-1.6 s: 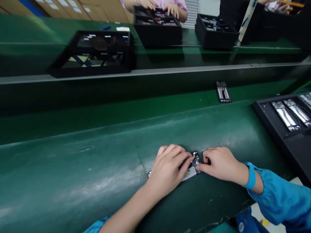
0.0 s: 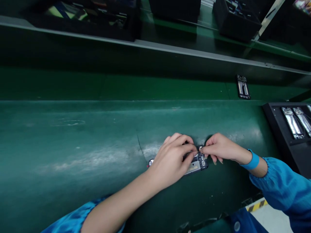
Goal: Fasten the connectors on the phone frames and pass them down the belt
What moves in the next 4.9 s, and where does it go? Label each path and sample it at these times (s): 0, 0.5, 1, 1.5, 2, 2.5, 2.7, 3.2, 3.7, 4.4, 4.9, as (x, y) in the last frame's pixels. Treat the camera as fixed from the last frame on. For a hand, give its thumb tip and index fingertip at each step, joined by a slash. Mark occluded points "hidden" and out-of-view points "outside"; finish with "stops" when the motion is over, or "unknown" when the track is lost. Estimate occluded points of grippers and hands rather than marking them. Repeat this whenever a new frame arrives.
phone frame with silver plate and red tab: (178, 162) (178, 164) (176, 163) (176, 163) (177, 163) (177, 163) (177, 163) (177, 165) (177, 167) (178, 169) (181, 169)
thin black pry tool: hidden hidden hidden (211, 144) (210, 147) (210, 141) (206, 145) (204, 138) stops
left hand: (192, 151)/(195, 156) (196, 146)/(196, 151) (195, 165)/(197, 151) (198, 173)/(200, 151) (198, 173)/(200, 151) (197, 171)/(198, 152) (196, 169)/(197, 152) (182, 159)/(185, 150) (165, 153)/(167, 158) (174, 150)/(175, 156) (193, 145)/(192, 148)
right hand: (202, 153)/(206, 159) (202, 153)/(206, 159) (207, 157)/(204, 165) (206, 145)/(208, 152) (204, 146)/(206, 153) (205, 140)/(209, 150) (203, 142)/(209, 152) (202, 149)/(205, 157) stops

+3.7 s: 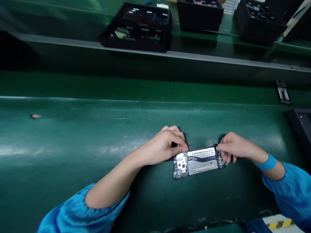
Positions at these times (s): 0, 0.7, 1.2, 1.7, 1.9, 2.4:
phone frame with silver plate and red tab: (199, 162) (199, 163) (199, 164) (213, 159) (216, 158) (211, 148)
left hand: (188, 148)/(188, 153) (195, 147)/(195, 153) (211, 145)/(210, 147) (216, 145)/(217, 146) (216, 146)/(217, 147) (212, 137)/(212, 134)
right hand: (220, 150)/(222, 159) (219, 150)/(221, 158) (218, 149)/(221, 157) (225, 144)/(224, 151) (227, 144)/(230, 152) (225, 135)/(227, 142)

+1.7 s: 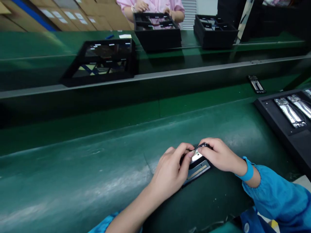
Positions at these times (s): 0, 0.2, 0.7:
phone frame with silver plate and red tab: (190, 168) (191, 167) (188, 157)
left hand: (191, 153)/(194, 153) (190, 155)/(193, 155) (187, 147)/(189, 142)
right hand: (200, 149)/(201, 157) (201, 149)/(205, 156) (200, 141)/(204, 147)

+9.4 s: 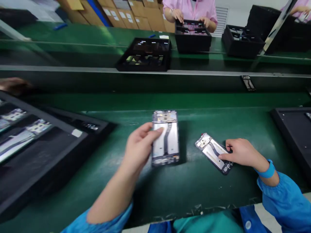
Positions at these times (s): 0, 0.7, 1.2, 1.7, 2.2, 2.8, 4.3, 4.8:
phone frame with silver plate and red tab: (214, 153) (218, 141) stops
right hand: (219, 156)/(229, 152) (222, 146)/(234, 150) (223, 145)/(235, 150) (225, 140)/(233, 150) stops

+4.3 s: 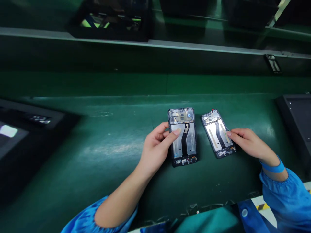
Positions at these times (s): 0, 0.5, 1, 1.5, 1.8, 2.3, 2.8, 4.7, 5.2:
phone frame with silver plate and blue sticker: (183, 137) (183, 137) (183, 137) (183, 137) (183, 137) (183, 138) (184, 138) (182, 138) outside
left hand: (182, 130)/(180, 127) (183, 131)/(181, 128) (182, 131)/(182, 126) (182, 130)/(182, 127) (182, 131)/(181, 128) (182, 131)/(182, 127) (182, 131)/(182, 128) (172, 130)/(172, 126) outside

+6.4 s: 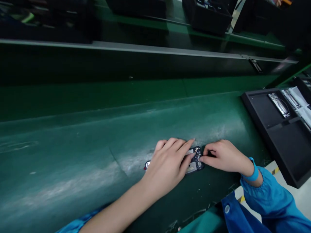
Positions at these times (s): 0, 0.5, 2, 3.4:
left hand: (190, 154)/(193, 144) (191, 155)/(190, 158) (190, 154)/(190, 159) (189, 149)/(191, 153)
right hand: (203, 158)/(207, 159) (201, 155)/(205, 164) (197, 154)/(202, 164) (197, 152)/(201, 159)

